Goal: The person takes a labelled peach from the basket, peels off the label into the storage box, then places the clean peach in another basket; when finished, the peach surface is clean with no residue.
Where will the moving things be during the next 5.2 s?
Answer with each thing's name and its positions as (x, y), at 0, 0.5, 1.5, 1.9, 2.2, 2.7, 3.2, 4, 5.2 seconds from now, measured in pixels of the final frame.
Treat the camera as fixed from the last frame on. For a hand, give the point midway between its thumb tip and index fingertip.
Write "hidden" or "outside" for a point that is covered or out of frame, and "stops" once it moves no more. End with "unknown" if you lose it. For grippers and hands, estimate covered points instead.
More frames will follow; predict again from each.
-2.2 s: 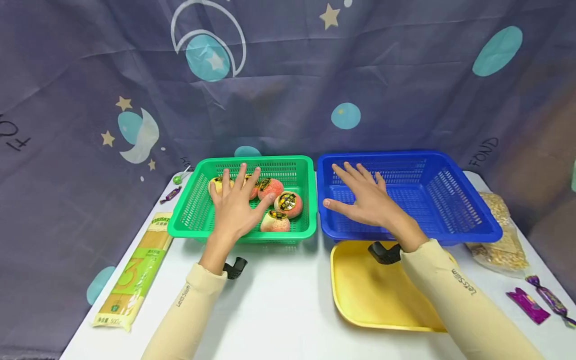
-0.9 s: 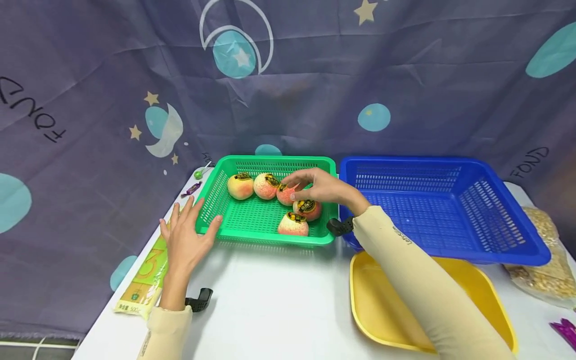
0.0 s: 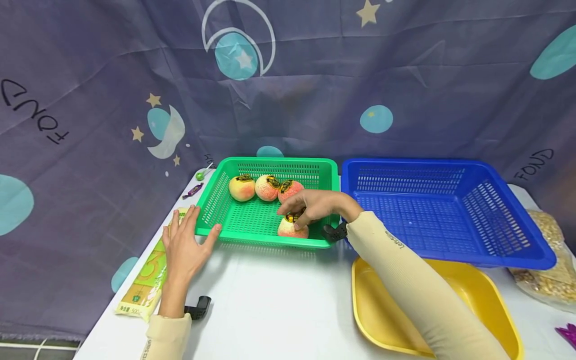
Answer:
yellow-pink peach: (292, 229) (291, 228) (291, 227) (291, 228) (291, 225) (291, 225) (293, 228) (289, 222) (312, 228)
round black-and-yellow fruit label: (293, 217) (292, 217) (293, 216) (295, 217) (292, 217) (290, 214) (293, 214) (291, 211) (321, 219)
right hand: (295, 222) (294, 225) (297, 229) (296, 227) (297, 228) (295, 227) (294, 227) (291, 225) (312, 232)

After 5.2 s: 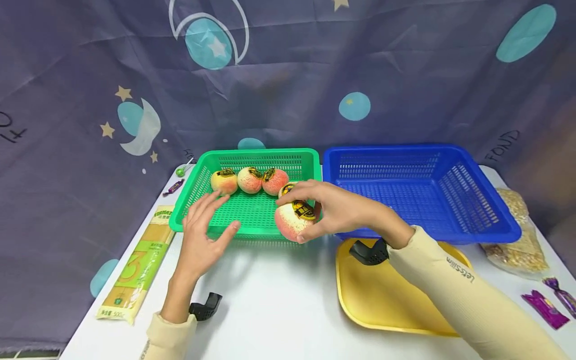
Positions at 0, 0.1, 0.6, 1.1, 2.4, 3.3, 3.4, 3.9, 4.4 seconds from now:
yellow-pink peach: (294, 220) (298, 228) (307, 263) (304, 283) (304, 283) (305, 278) stops
round black-and-yellow fruit label: (303, 210) (307, 218) (312, 253) (306, 276) (303, 278) (306, 274) (307, 273) (326, 264) (366, 281)
left hand: (241, 211) (252, 216) (282, 265) (287, 276) (313, 285) (315, 281) (314, 280) stops
right hand: (295, 224) (298, 231) (305, 269) (306, 290) (316, 272) (319, 266) (318, 265) (333, 254) (373, 274)

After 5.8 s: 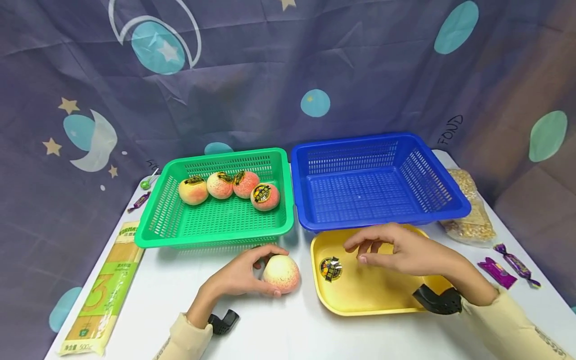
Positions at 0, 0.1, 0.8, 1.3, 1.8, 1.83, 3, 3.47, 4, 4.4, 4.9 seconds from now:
yellow-pink peach: (282, 274) (281, 274) (276, 277) (279, 268) (289, 240) (291, 239) (367, 174) (376, 163) (380, 165) (373, 172) (369, 175)
left hand: (292, 275) (292, 275) (288, 279) (290, 270) (301, 242) (303, 239) (380, 172) (389, 160) (393, 164) (385, 169) (382, 171)
right hand: (361, 255) (371, 240) (441, 182) (440, 188) stops

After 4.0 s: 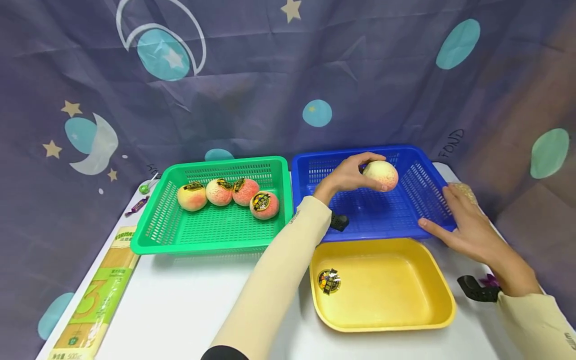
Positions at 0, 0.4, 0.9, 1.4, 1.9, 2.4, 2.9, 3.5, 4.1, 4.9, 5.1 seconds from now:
yellow-pink peach: (381, 176) (374, 183) (370, 185) (367, 186) stops
left hand: (394, 174) (386, 179) (383, 182) (383, 182) (386, 180) (376, 166) (290, 187) (194, 208) (160, 225) stops

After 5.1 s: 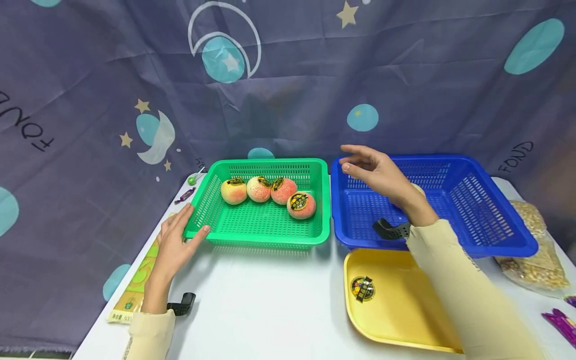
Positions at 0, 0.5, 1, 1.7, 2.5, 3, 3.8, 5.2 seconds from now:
reddish-pink peach: (301, 205) (301, 205) (301, 205) (300, 209) (284, 220) (281, 224) (272, 212) (306, 268)
round black-and-yellow fruit label: (298, 202) (298, 202) (298, 202) (289, 209) (279, 217) (276, 223) (268, 208) (304, 266)
left hand: (207, 217) (207, 218) (207, 217) (207, 217) (207, 217) (207, 218) (206, 218) (288, 270)
right hand: (350, 157) (309, 164) (289, 177) (290, 193) (284, 215) (284, 224) (274, 210) (309, 268)

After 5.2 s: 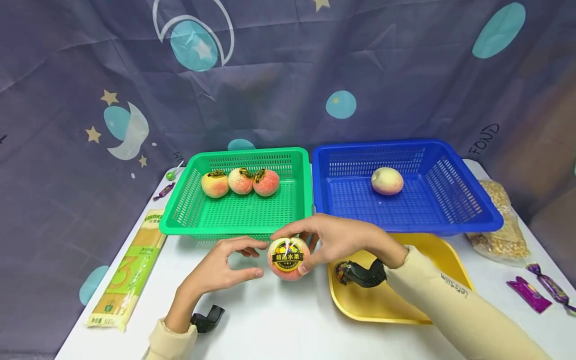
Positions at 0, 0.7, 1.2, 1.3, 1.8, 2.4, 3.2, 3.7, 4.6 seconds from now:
reddish-pink peach: (289, 258) (292, 278) (295, 277) (294, 276) (294, 274) (295, 276) (293, 276) (294, 273) (292, 271)
round black-and-yellow fruit label: (287, 256) (288, 278) (292, 275) (291, 273) (291, 272) (293, 274) (298, 277) (303, 272) (373, 265)
left hand: (272, 260) (283, 274) (290, 276) (293, 276) (300, 273) (303, 277) (302, 275) (303, 271) (302, 270)
right hand: (292, 257) (295, 279) (299, 274) (299, 274) (303, 270) (295, 271) (297, 273) (306, 267) (377, 262)

